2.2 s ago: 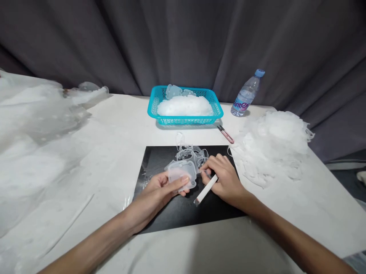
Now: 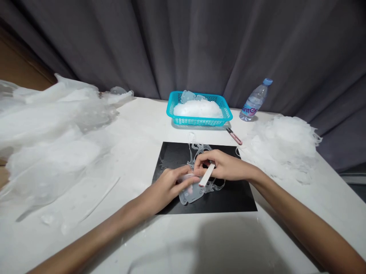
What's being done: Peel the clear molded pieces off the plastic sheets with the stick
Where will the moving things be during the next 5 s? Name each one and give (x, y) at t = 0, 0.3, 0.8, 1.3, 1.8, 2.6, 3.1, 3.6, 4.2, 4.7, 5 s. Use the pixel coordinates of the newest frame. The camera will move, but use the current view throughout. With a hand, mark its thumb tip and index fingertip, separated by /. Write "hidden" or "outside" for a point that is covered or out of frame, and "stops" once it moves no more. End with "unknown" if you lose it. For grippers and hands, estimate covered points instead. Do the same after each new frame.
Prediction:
white flat stick: (207, 174) (200, 163) (218, 176) (213, 180) (208, 176) (213, 168) (315, 94) (310, 104) (223, 152) stops
clear molded piece: (190, 189) (200, 181) (190, 175) (190, 182) (193, 191) (191, 178) (190, 176) (190, 174) (187, 176) (190, 180) (187, 184)
tangle of clear plastic trim: (201, 161) (203, 168) (204, 162) (201, 159) (202, 161) (210, 162) (302, 118) hidden hidden hidden hidden
pink-handled thread snips: (233, 135) (233, 135) (233, 135) (233, 135) (233, 135) (233, 135) (233, 135) (233, 135) (233, 135) (234, 135) (225, 130)
left hand: (199, 178)/(196, 185) (194, 185)/(202, 190) (193, 170)/(192, 172) (197, 173)/(193, 175) (196, 184)/(197, 189) (194, 166)/(189, 169) (191, 161)/(188, 167) (196, 171)/(190, 165) (196, 170)/(192, 173) (201, 176)/(195, 173) (200, 176)/(196, 177)
right hand: (198, 173)/(200, 178) (206, 161)/(204, 163) (202, 166)/(196, 164) (200, 169)/(200, 173) (205, 164)/(207, 168) (209, 158)/(208, 157) (311, 102)/(307, 104) (299, 105)/(302, 104) (225, 143)/(231, 145) (236, 135)/(235, 137) (231, 132)/(226, 132)

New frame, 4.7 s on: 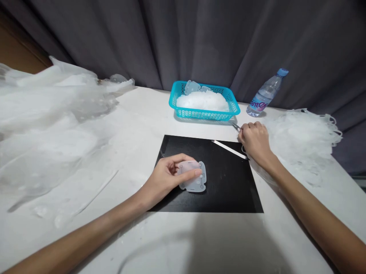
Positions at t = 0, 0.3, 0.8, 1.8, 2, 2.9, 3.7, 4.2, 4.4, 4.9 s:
white flat stick: (230, 149) (230, 149) (230, 149) (230, 149) (230, 149) (230, 149) (230, 149) (230, 149) (230, 149) (224, 153)
pink-handled thread snips: (240, 130) (230, 125) (212, 162) (298, 130) (311, 133) (239, 142) (231, 132) stops
clear plastic sheet of molded pieces: hidden hidden hidden hidden hidden (125, 162) (129, 151) (177, 184) (178, 180) (181, 183)
left hand: (204, 173)/(198, 170) (203, 173)/(198, 174) (204, 174)/(202, 176) (148, 135)/(141, 132) (146, 136)/(138, 134) unknown
right hand: (242, 131)/(240, 132) (237, 126)/(232, 127) (216, 166)/(206, 160) (289, 135)/(291, 141) (296, 140)/(300, 147) (239, 144)/(237, 143) (220, 141)/(222, 141) (230, 148)/(229, 149) (232, 144)/(229, 140) (236, 146)/(232, 145)

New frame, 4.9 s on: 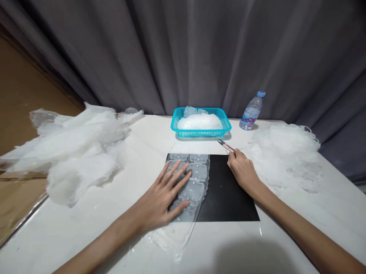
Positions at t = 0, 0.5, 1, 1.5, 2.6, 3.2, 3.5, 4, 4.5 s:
white flat stick: (215, 165) (209, 170) (207, 186) (230, 205) (198, 178) (189, 180) (186, 179) (183, 180) (191, 178)
clear plastic sheet of molded pieces: (184, 194) (189, 195) (185, 194) (210, 193) (211, 199) stops
clear molded piece: (198, 159) (206, 161) (205, 167) (218, 164) stops
left hand: (187, 201)/(195, 173) (215, 208)/(207, 166) (194, 187)/(199, 160) (212, 203)/(214, 182) (196, 186)/(196, 172) (198, 188)/(198, 171) stops
right hand: (232, 158)/(229, 158) (216, 170)/(216, 171) (207, 201)/(210, 192) (236, 229)/(243, 222) (204, 180)/(202, 180) (200, 180)/(198, 178) (199, 181)/(197, 181) (198, 181)/(196, 182) (203, 182)/(201, 183)

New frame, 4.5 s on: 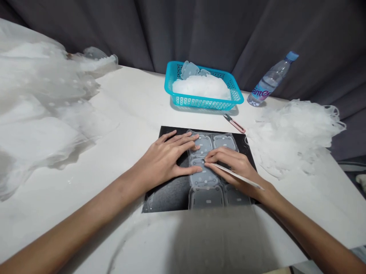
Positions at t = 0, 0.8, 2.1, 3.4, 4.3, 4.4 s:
white flat stick: (236, 175) (226, 177) (252, 168) (251, 160) (250, 170) (245, 171)
clear plastic sheet of molded pieces: (219, 185) (219, 185) (218, 179) stops
clear molded piece: (224, 143) (224, 143) (224, 143) (231, 142) (235, 145) (232, 146)
left hand: (202, 171)/(197, 149) (201, 159)/(186, 150) (205, 146)/(207, 151) (216, 153)/(216, 157) (217, 156)/(211, 165) (216, 156)/(210, 167)
right hand: (210, 166)/(207, 167) (205, 161)/(198, 155) (242, 140)/(230, 135) (224, 159)/(226, 157) (222, 161)/(226, 158) (221, 158)/(223, 158)

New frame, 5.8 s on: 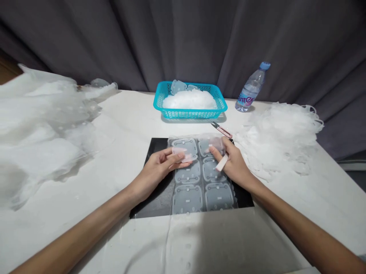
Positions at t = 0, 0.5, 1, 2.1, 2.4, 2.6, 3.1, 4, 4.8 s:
white flat stick: (222, 163) (241, 152) (230, 164) (232, 164) (227, 168) (228, 169) (230, 167) (239, 150) (227, 159)
clear molded piece: (210, 147) (206, 146) (206, 146) (206, 146) (206, 146) (206, 146) (206, 146) (206, 137) (203, 141)
left hand: (188, 154)/(190, 154) (180, 151)/(170, 147) (201, 164)/(204, 148) (202, 165)/(202, 149) (201, 164)/(202, 149) (202, 164)/(202, 149) (202, 165)/(202, 146) (203, 150)/(196, 134) (205, 142)/(208, 142)
right hand: (211, 148)/(215, 151) (229, 135)/(218, 142) (208, 158)/(207, 158) (210, 159)/(209, 160) (208, 159)/(205, 161) (210, 159)/(207, 161) (210, 159)/(208, 160) (218, 137)/(213, 136) (214, 147)/(212, 150)

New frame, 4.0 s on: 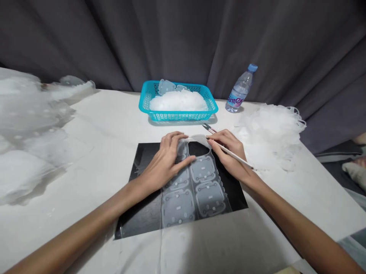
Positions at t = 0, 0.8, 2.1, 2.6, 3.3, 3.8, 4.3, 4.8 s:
white flat stick: (232, 154) (221, 163) (229, 162) (221, 165) (201, 145) (207, 149) (196, 142) (203, 150)
clear molded piece: (198, 142) (196, 146) (195, 155) (192, 157) (190, 166) (188, 164) (192, 167) (189, 161)
left hand: (195, 155)/(188, 139) (198, 148)/(200, 147) (204, 154)/(202, 152) (203, 156)/(201, 157) (199, 160)/(193, 172) (196, 162)/(198, 161) (194, 167)/(194, 172) (193, 156)/(188, 157)
right hand: (211, 142)/(205, 141) (207, 152)/(204, 155) (208, 155)/(204, 154) (205, 156)/(204, 157) (188, 151)/(193, 155) (197, 156)/(198, 154) (197, 144)/(198, 141) (197, 154)/(198, 156)

